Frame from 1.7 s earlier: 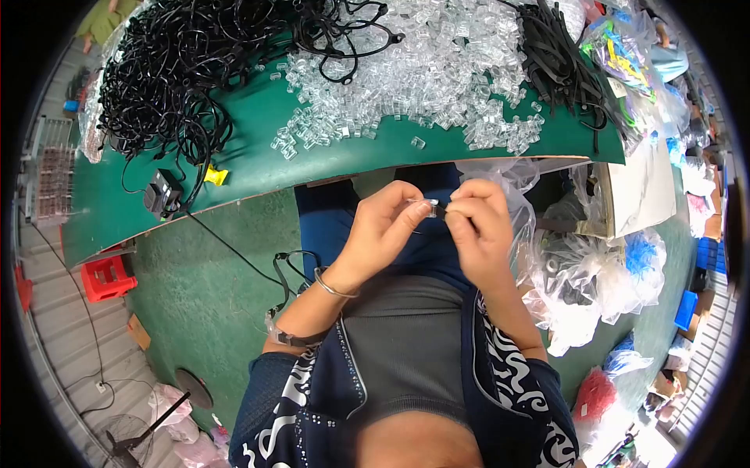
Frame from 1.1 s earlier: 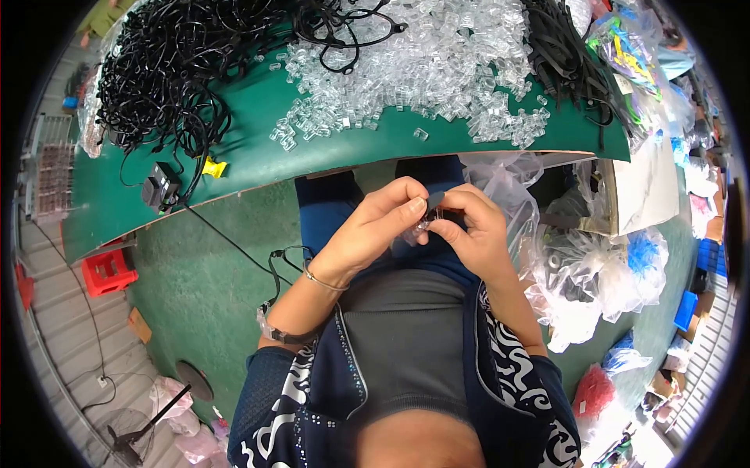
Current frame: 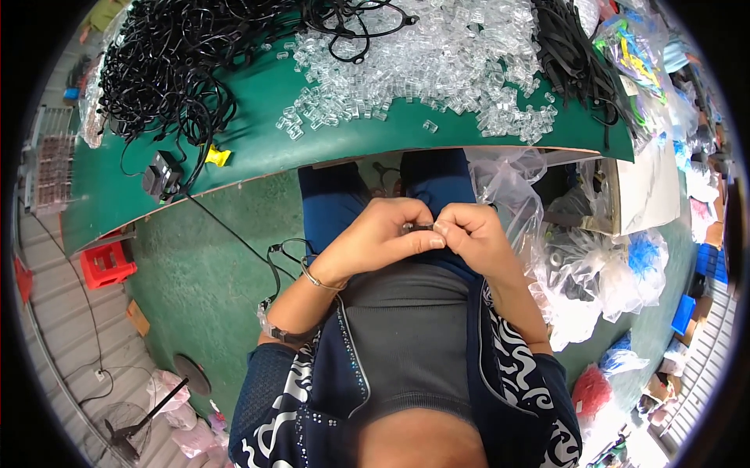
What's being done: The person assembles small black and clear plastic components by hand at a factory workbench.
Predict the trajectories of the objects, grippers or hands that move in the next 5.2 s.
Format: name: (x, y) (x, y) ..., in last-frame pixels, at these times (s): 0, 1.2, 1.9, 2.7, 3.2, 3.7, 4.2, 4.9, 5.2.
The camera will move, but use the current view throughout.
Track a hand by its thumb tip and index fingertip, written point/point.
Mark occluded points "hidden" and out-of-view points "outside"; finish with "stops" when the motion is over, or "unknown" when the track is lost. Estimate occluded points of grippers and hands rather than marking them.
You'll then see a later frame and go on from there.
black cord strap with clear buckles: (422, 228) (443, 227) (447, 215) (359, 239) (435, 188) (451, 257) (449, 223) (425, 207) (414, 180)
short flat black strip: hidden hidden hidden hidden hidden (602, 105) (641, 196) (440, 224) (435, 226)
clear plastic buckle: (410, 228) (421, 233) (423, 217) (312, 222) (359, 221) (403, 221) (390, 224) (396, 224) (380, 217)
left hand: (438, 241)/(426, 236) (422, 229)/(434, 235) (413, 212)/(423, 218) (277, 174)/(287, 159) (424, 187)/(430, 174) (442, 221)/(453, 217) (429, 216)/(440, 205) (431, 214)/(430, 199) (413, 199)/(415, 185)
right hand: (439, 226)/(444, 238) (430, 246)/(431, 216) (438, 229)/(442, 199) (407, 259)/(411, 238) (411, 264)/(417, 259) (588, 109)/(592, 109) (674, 205)/(665, 190) (435, 232)/(437, 216) (443, 229)/(450, 215)

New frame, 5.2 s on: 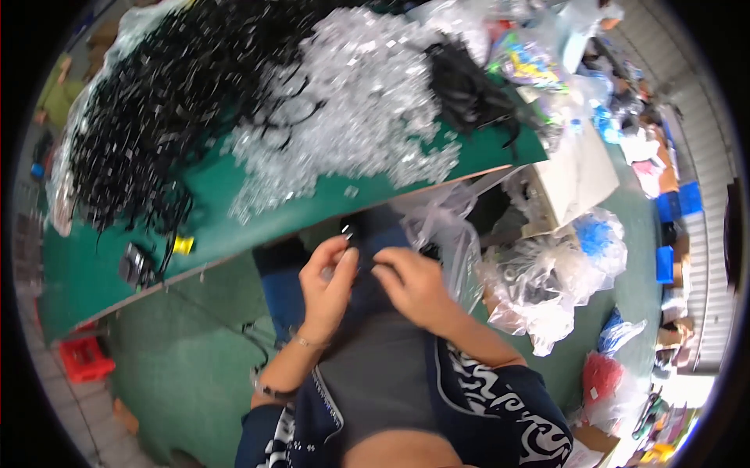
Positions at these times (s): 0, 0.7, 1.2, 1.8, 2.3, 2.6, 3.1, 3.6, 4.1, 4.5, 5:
black cord strap with clear buckles: (348, 236) (382, 253) (382, 266) (388, 266) (401, 302) (404, 296) (412, 300) (414, 297) (436, 261) (401, 261) (398, 265)
short flat black strip: (373, 269) (390, 263) (389, 273) (391, 272) (404, 300) (410, 284) (424, 273) (419, 280) (444, 207) (411, 216) (394, 231)
clear plastic buckle: (350, 192) (350, 192) (350, 192) (350, 192) (350, 192) (350, 192) (350, 192) (350, 192) (350, 192) (345, 209) (337, 236)
left hand: (351, 252)/(350, 240) (377, 264)/(377, 245) (378, 280)/(378, 262) (382, 278)/(383, 262) (390, 309)/(392, 304) (398, 299)/(399, 296) (401, 306)/(403, 304) (407, 301)/(405, 300) (364, 225)/(363, 211) (356, 194)/(350, 182) (373, 231)/(378, 212)
right hand: (381, 271)/(383, 257) (397, 265)/(390, 263) (399, 272)/(394, 275) (401, 264)/(393, 266) (408, 292)/(400, 295) (419, 267)/(423, 264) (448, 233)/(435, 241) (413, 247)/(416, 249) (442, 219)/(434, 224) (420, 227)/(415, 227) (408, 234)/(405, 246)

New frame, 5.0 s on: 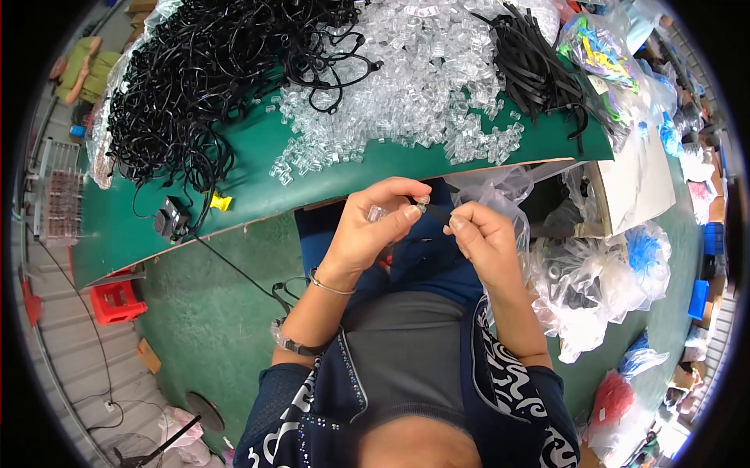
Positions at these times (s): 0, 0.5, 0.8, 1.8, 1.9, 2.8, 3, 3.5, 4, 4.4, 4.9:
short flat black strip: (441, 214) (430, 219) (454, 243) (433, 200) (437, 192) (429, 234) (423, 236) (429, 233) (420, 236) (418, 253) (417, 252)
clear plastic buckle: (377, 213) (389, 229) (395, 231) (411, 234) (428, 215) (413, 226) (409, 230) (420, 231) (406, 237) (412, 248) (404, 252)
left hand: (417, 212)/(425, 192) (429, 227)/(436, 213) (429, 228)/(427, 236) (416, 194)/(437, 177) (423, 213)/(439, 195) (399, 214)/(416, 228) (395, 216)/(416, 232) (408, 224)/(417, 235) (398, 229)/(402, 240) (406, 241)/(406, 246) (398, 247)/(403, 249)
right hand: (455, 220)/(450, 232) (448, 227)/(446, 235) (433, 240)/(441, 222) (430, 218)/(435, 202) (431, 213)/(436, 198) (439, 239)/(430, 233) (431, 240)/(424, 236) (436, 232)/(431, 232) (413, 244)/(418, 227) (432, 251)/(429, 259) (409, 263)/(411, 244)

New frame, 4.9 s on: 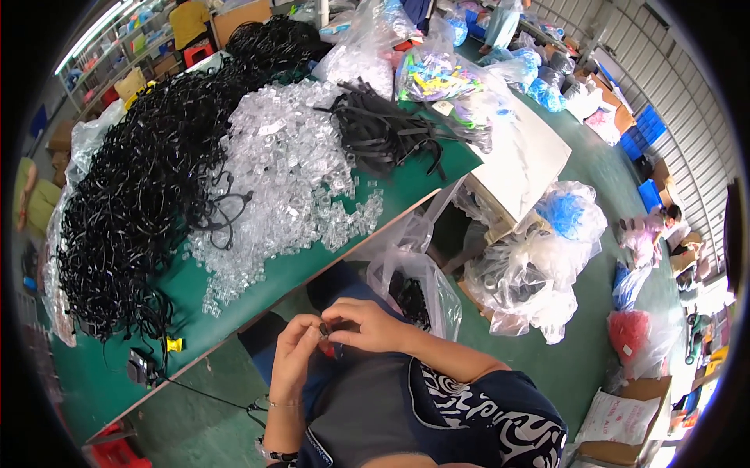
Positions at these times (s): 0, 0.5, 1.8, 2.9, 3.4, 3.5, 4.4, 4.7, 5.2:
black cord strap with clear buckles: hidden hidden hidden hidden hidden hidden (307, 307) (311, 330) (318, 323)
short flat black strip: (335, 326) (342, 319) (337, 355) (341, 322) (345, 319) (344, 319) hidden hidden hidden
left hand: (317, 328)/(323, 329) (322, 315)/(326, 323) (328, 354)/(337, 359) (324, 332)/(339, 322) (316, 328)/(329, 334) (317, 330)/(330, 334) (297, 317)/(310, 312) (297, 323)/(304, 318) (298, 330)/(310, 329)
right hand: (334, 337)/(328, 322) (337, 328)/(330, 315) (342, 350)/(360, 358) (335, 344)/(331, 318) (345, 335)/(335, 314) (343, 333)/(333, 316) (324, 332)/(325, 323) (310, 330)/(300, 309) (323, 331)/(314, 313)

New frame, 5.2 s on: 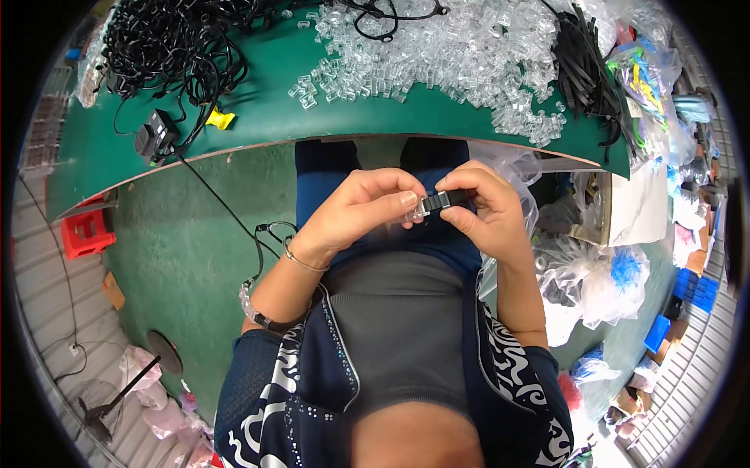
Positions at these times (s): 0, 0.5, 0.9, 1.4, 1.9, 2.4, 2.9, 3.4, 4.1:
black cord strap with clear buckles: (443, 201) (441, 210) (434, 206) (212, 287) (251, 262) (286, 251) (275, 249) (282, 247) (276, 250)
black cord strap: (401, 19) (401, 19) (401, 19) (398, 15) (374, 126) (471, 221) (461, 226) (466, 231) (462, 223)
bundle of flat black strips: (587, 68) (587, 68) (587, 68) (587, 68) (587, 68) (589, 68) (592, 69) (587, 73) (598, 82)
left hand: (415, 194)/(426, 201) (416, 199)/(424, 208) (408, 205)/(422, 217) (244, 380)/(222, 406) (316, 74)/(354, 58) (454, 206)/(465, 209) (445, 215)/(454, 214) (453, 219)/(461, 219) (446, 211)/(455, 210)
right hand: (441, 214)/(444, 187) (442, 224)/(445, 198) (436, 221)/(433, 194) (427, 0)/outside (461, 142)/(468, 133) (582, 89)/(599, 76) (602, 111)/(609, 101) (612, 108)/(613, 100) (640, 112)/(640, 111)

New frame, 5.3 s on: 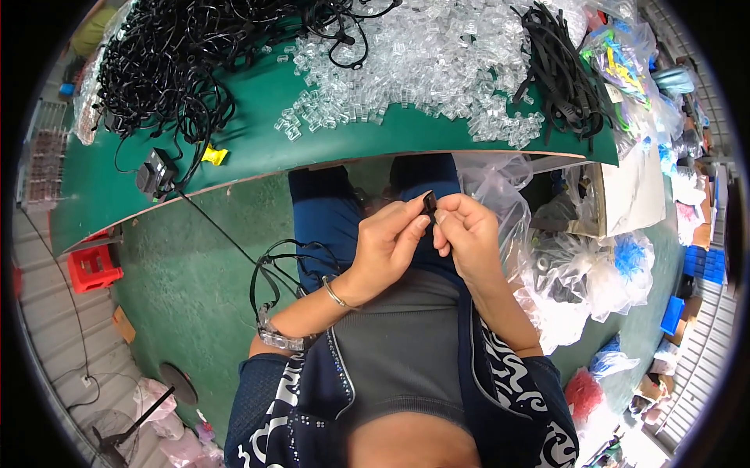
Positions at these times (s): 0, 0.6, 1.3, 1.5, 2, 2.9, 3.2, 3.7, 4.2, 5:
black cord strap with clear buckles: (265, 269) (269, 265) (265, 267) (264, 265) (258, 270) (263, 268) (263, 271) (263, 264) (261, 259) (256, 242)
black cord strap: (429, 205) (435, 210) (351, 220) (354, 210) (434, 265) (435, 247) (464, 257) (449, 244) (443, 217) (402, 230)
short flat black strip: (435, 218) (440, 222) (443, 236) (441, 236) (447, 259) (451, 217) (495, 217) (451, 202) (479, 167) (441, 173)
left hand: (421, 219)/(429, 194) (430, 223)/(434, 197) (418, 228)/(429, 202) (422, 229)/(428, 205) (428, 265)/(428, 260) (429, 242)/(434, 240) (456, 267)/(453, 261) (442, 247)/(440, 245) (436, 228)/(432, 218) (398, 146)/(393, 137)
right hand: (439, 209)/(433, 211) (443, 208)/(438, 211) (440, 220)/(432, 219) (446, 218)/(438, 218) (451, 254)/(439, 249) (465, 201)/(453, 208) (548, 166)/(528, 177) (449, 196)/(453, 197) (471, 169)/(465, 170) (441, 182)/(443, 179)

